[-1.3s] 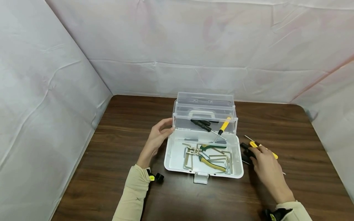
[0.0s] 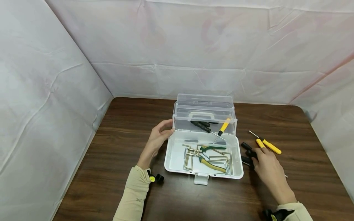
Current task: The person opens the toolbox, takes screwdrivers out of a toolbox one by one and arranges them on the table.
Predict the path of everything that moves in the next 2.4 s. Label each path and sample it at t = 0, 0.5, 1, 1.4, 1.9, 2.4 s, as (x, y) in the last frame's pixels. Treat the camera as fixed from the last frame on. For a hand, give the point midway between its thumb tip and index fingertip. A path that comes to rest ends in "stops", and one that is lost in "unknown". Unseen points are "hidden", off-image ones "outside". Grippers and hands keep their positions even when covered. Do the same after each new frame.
large black screwdriver: (253, 155) (256, 157) (260, 159) (263, 161) stops
right hand: (254, 157) (252, 144) (240, 128) (235, 127) stops

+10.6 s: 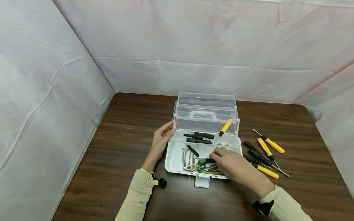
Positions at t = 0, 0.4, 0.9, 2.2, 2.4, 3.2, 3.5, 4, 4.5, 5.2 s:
small black screwdriver: (210, 161) (216, 163) (248, 153) (275, 151) (274, 151) (276, 153) stops
right hand: (214, 162) (218, 165) (247, 156) (276, 155) (275, 155) (258, 147) (241, 152) (214, 159) (200, 158) (193, 154)

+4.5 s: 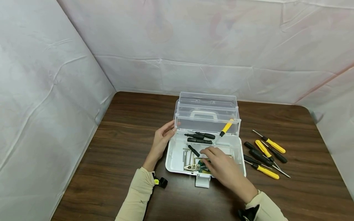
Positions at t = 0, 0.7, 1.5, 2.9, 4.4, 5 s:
small black screwdriver: (194, 150) (194, 150) (194, 146) (195, 155) (255, 151) (264, 159)
right hand: (200, 158) (193, 154) (194, 154) (200, 158) (259, 153) (270, 162)

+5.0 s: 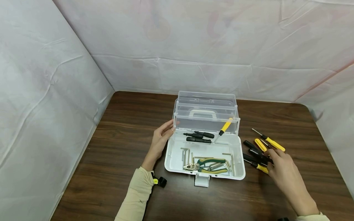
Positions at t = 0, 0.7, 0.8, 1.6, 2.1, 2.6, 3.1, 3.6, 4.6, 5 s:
small black screwdriver: (205, 134) (205, 134) (205, 134) (205, 134) (205, 134) (205, 134) (205, 134) (202, 133) (207, 132) (216, 133)
right hand: (269, 161) (267, 165) (267, 165) (264, 164) (256, 153) (235, 143) (214, 135) (203, 134) (208, 135) (218, 136)

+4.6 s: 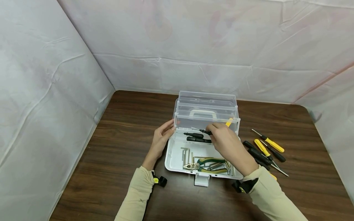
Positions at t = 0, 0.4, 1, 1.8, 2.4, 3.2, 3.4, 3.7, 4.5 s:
small black screwdriver: (207, 132) (216, 133) (236, 137) (252, 145) (254, 154) (254, 158) (254, 158) (252, 155) hidden
right hand: (208, 135) (219, 136) (238, 139) (257, 148) (258, 158) (259, 161) (258, 161) (256, 155) (224, 139)

